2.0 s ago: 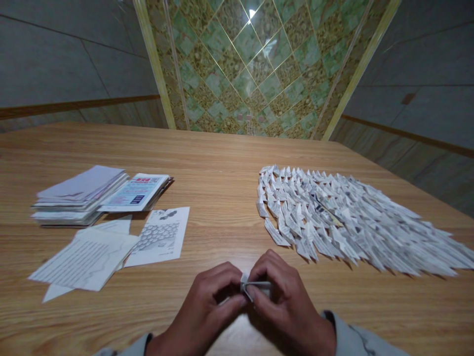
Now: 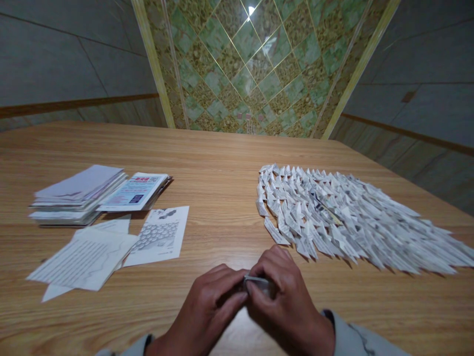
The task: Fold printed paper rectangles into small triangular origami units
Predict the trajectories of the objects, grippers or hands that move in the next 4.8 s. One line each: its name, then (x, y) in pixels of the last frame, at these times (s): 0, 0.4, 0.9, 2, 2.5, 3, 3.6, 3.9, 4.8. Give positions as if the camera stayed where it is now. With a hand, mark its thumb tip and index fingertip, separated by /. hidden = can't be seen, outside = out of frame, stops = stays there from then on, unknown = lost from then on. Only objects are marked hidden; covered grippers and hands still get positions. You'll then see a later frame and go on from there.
small folded printed paper: (253, 283) (255, 286) (250, 300) (248, 298) (237, 300) (244, 300) (243, 294) (246, 281) (245, 276)
left hand: (251, 293)/(256, 297) (253, 297)/(255, 301) (248, 294)/(252, 290) (245, 284)/(247, 295) (242, 286)/(242, 300) (243, 285)/(242, 301) (238, 272)/(233, 289) (240, 275)/(237, 270) (236, 284)/(242, 286)
right hand: (253, 278)/(252, 287) (252, 282)/(256, 285) (252, 278)/(245, 279) (252, 275)/(260, 295) (241, 293)/(253, 306) (248, 285)/(254, 299) (251, 279)/(259, 296) (251, 270)/(256, 284) (254, 282)/(251, 283)

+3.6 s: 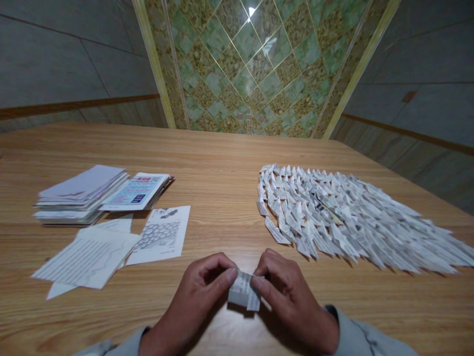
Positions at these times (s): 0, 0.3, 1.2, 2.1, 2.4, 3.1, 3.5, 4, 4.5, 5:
small folded printed paper: (244, 292) (247, 279) (246, 274) (245, 274) (244, 276) (244, 279) (243, 279) (245, 279) (244, 284) (245, 280)
left hand: (239, 270)/(235, 287) (242, 274)/(239, 268) (237, 283)/(243, 284) (237, 278)/(239, 286) (235, 275)/(236, 285) (234, 273)/(231, 281) (230, 272)/(227, 278) (236, 272)/(235, 266) (239, 277)/(237, 277) (241, 270)/(238, 290)
right hand: (252, 277)/(260, 294) (253, 268)/(257, 282) (255, 281)/(252, 282) (255, 277)/(249, 283) (252, 276)/(254, 280) (254, 268)/(258, 280) (256, 271)/(258, 275) (257, 272)/(255, 271) (249, 272)/(251, 278) (251, 263)/(256, 276)

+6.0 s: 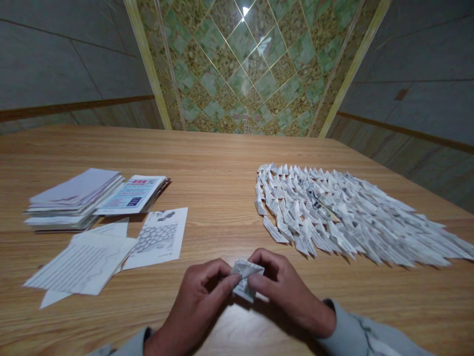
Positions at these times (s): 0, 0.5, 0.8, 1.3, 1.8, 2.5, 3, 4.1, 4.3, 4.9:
left hand: (239, 276)/(235, 297) (241, 278)/(242, 293) (240, 274)/(238, 293) (237, 278)/(249, 273) (234, 274)/(237, 275) (237, 277)/(233, 285) (234, 271)/(228, 278) (241, 276)/(244, 274) (239, 272)/(242, 277) (244, 285)/(243, 289)
right hand: (248, 276)/(250, 279) (250, 266)/(256, 280) (243, 278)/(252, 281) (252, 279)/(256, 289) (257, 269)/(254, 279) (248, 278)/(254, 288) (253, 274)/(253, 277) (246, 281)/(247, 278) (247, 274)/(247, 275) (242, 280)/(246, 282)

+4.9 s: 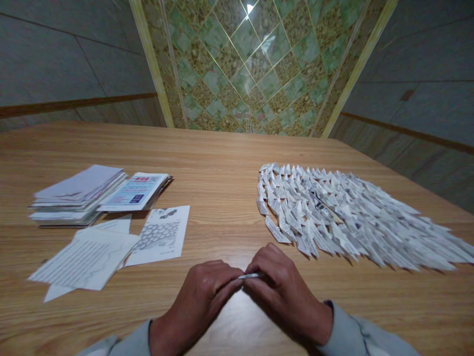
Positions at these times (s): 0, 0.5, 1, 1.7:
small folded printed paper: (250, 276) (246, 283) (245, 286) (247, 282)
right hand: (244, 280)/(248, 282) (246, 276)/(249, 286) (247, 280)/(249, 292) (251, 271)/(254, 284)

